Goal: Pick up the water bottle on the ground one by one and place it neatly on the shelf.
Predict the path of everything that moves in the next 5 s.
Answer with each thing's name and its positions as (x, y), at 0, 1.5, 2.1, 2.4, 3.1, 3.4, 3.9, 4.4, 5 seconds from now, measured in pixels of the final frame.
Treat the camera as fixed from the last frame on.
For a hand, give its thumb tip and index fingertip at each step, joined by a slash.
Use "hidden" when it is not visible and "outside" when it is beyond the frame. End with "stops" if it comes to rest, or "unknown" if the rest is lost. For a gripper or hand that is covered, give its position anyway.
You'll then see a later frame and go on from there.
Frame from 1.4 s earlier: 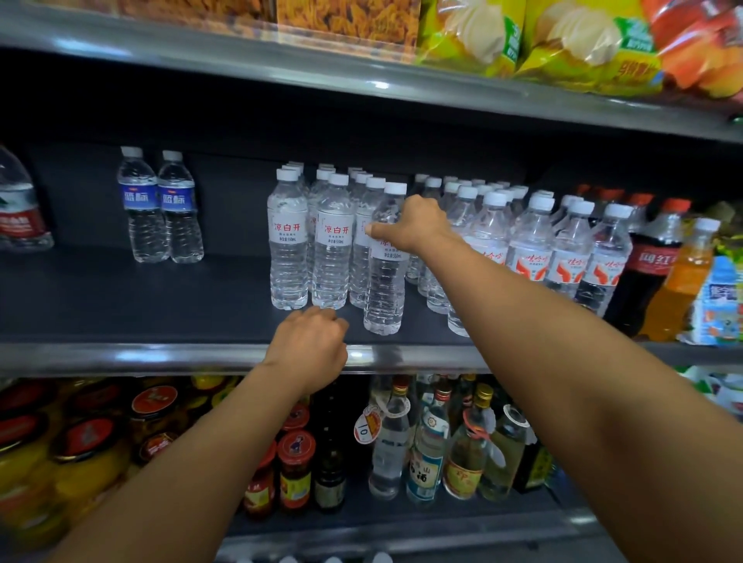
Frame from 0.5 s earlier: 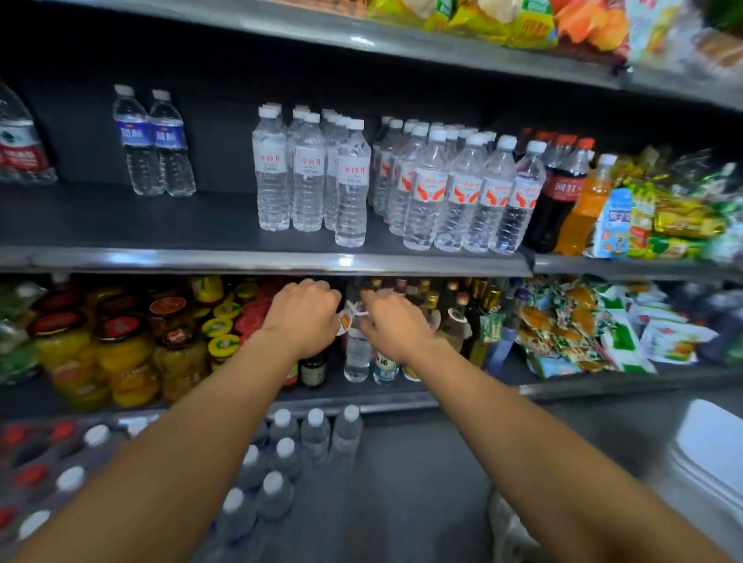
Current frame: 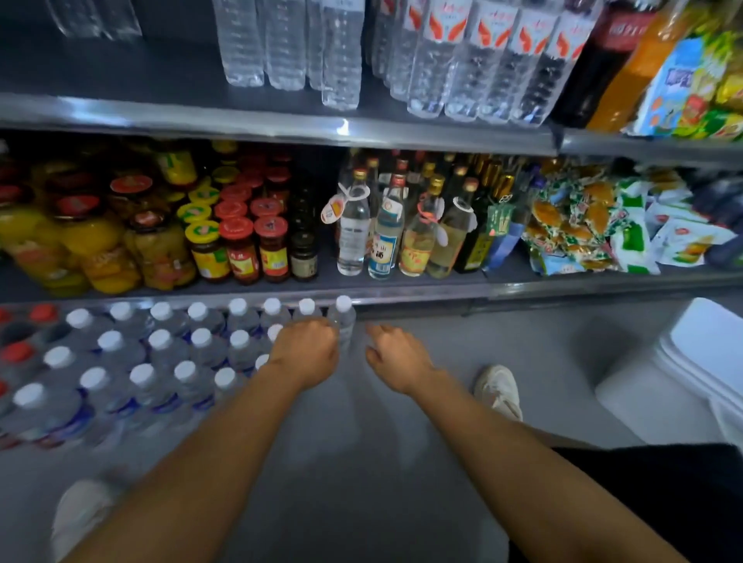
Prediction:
clear water bottle with white label: (341, 325) (362, 347) (317, 123) outside (296, 8) outside stops
left hand: (331, 339)/(327, 331) (317, 348)/(315, 342) (241, 102)/(240, 94) (231, 11)/(226, 12) (240, 26)/(235, 28) (241, 28)/(234, 34) (247, 25)/(240, 26) (303, 236)/(300, 228) (315, 396)/(315, 387)
right hand: (371, 345)/(372, 331) (349, 326)/(367, 323) (296, 39)/(326, 23) outside outside outside outside (334, 254)/(337, 235) (336, 372)/(340, 353)

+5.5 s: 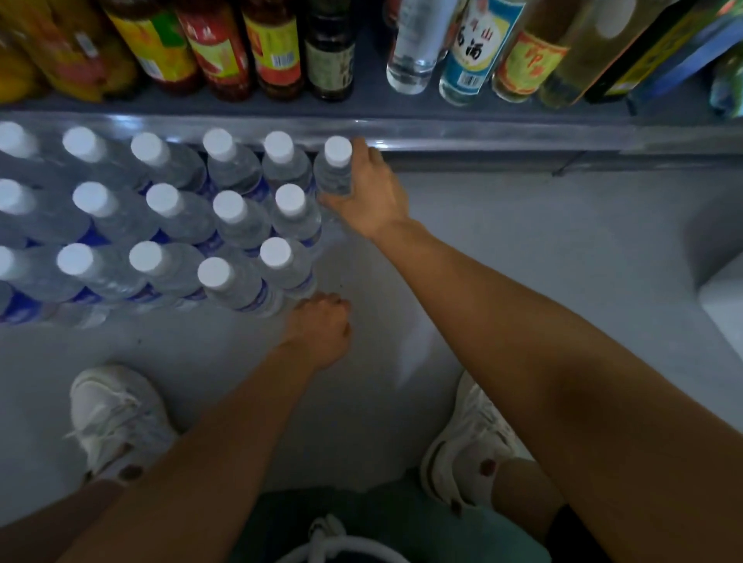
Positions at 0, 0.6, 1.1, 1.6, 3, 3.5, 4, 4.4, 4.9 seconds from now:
clear water bottle with white label: (334, 174) (381, 212) outside hidden hidden hidden hidden hidden hidden
left hand: (346, 316)/(341, 307) (351, 302)/(345, 293) outside unknown
right hand: (319, 193)/(348, 145) (369, 208)/(392, 169) unknown

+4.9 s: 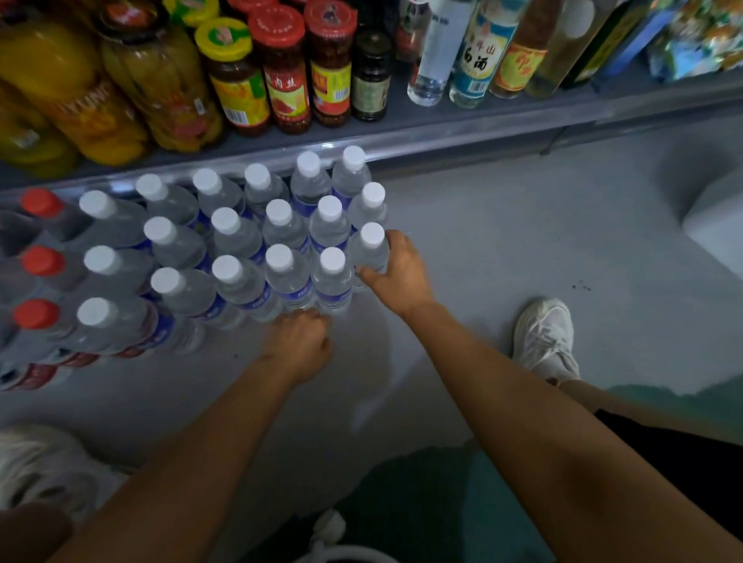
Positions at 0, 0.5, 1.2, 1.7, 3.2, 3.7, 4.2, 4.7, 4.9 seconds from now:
clear water bottle with blue label: (368, 255) (381, 265) outside hidden outside outside outside outside outside
left hand: (327, 335)/(325, 321) (322, 337)/(319, 327) outside unknown
right hand: (362, 270)/(383, 240) (370, 273)/(397, 254) outside unknown

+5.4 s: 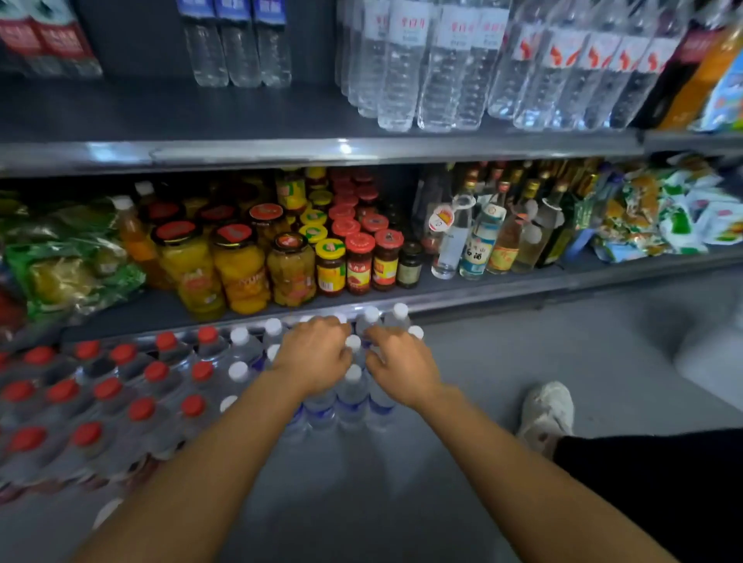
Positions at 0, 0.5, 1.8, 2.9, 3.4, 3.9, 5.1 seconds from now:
clear water bottle with blue label: (381, 404) (381, 404) (357, 213) (297, 4) (296, 13) (293, 5) outside
left hand: (348, 342)/(343, 337) (350, 440)/(348, 434) (309, 213)/(307, 199) (263, 51)/(257, 55) (264, 62)/(261, 63) (259, 56)/(255, 54) (369, 410)/(361, 411)
right hand: (372, 347)/(372, 341) (384, 427)/(406, 401) (335, 171)/(374, 180) outside outside (287, 4)/outside (395, 413)/(395, 409)

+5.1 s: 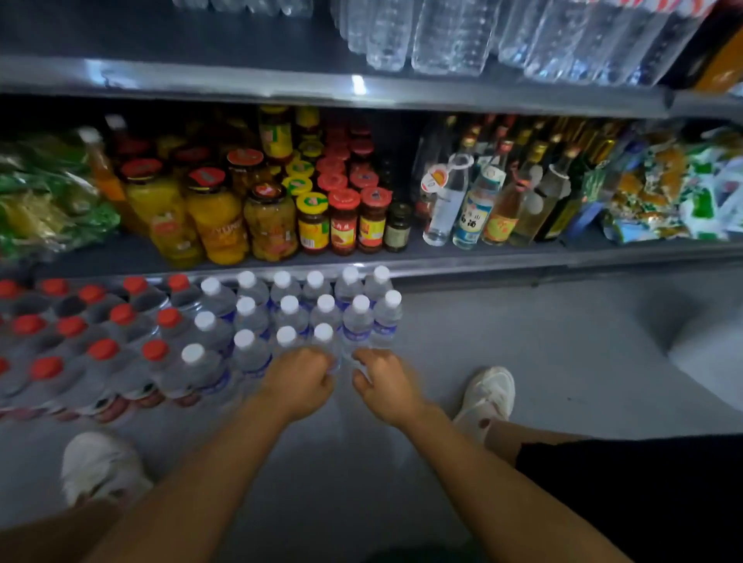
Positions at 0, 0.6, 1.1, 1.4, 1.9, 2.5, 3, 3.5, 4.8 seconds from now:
clear water bottle with blue label: (324, 345) (322, 350) (330, 361) (333, 312) (282, 65) outside outside outside outside
left hand: (329, 369)/(323, 369) (304, 408)/(302, 400) (298, 393)/(292, 397) (288, 318)/(281, 321) (236, 60)/(231, 60) outside outside outside (247, 93)/(246, 91)
right hand: (357, 375)/(359, 371) (316, 368)/(332, 338) (322, 354)/(341, 337) (322, 287)/(349, 278) outside/(305, 4) outside outside outside (289, 107)/(293, 96)

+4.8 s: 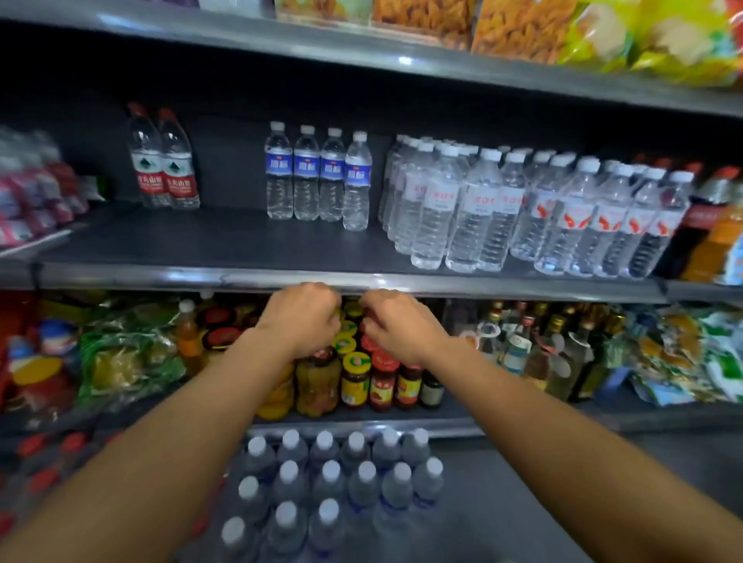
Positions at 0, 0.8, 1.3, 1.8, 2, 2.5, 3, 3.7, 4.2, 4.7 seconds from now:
clear water bottle with blue label: (326, 528) (326, 528) (329, 541) (346, 527) (351, 453) (342, 256) (327, 179) (324, 178) stops
left hand: (337, 311)/(334, 306) outside outside outside (304, 476)/(293, 488) (296, 268)/(295, 266) (291, 211)/(285, 213) (298, 218)/(295, 219) (296, 221)/(292, 223) (297, 229)/(293, 228)
right hand: (365, 319)/(367, 308) outside/(353, 526) (312, 556)/(335, 515) (329, 514)/(357, 488) (333, 435)/(362, 427) (322, 219)/(354, 227) (312, 156)/(338, 160) (310, 160)/(331, 160) (316, 162)/(343, 141) (341, 201)/(347, 193)

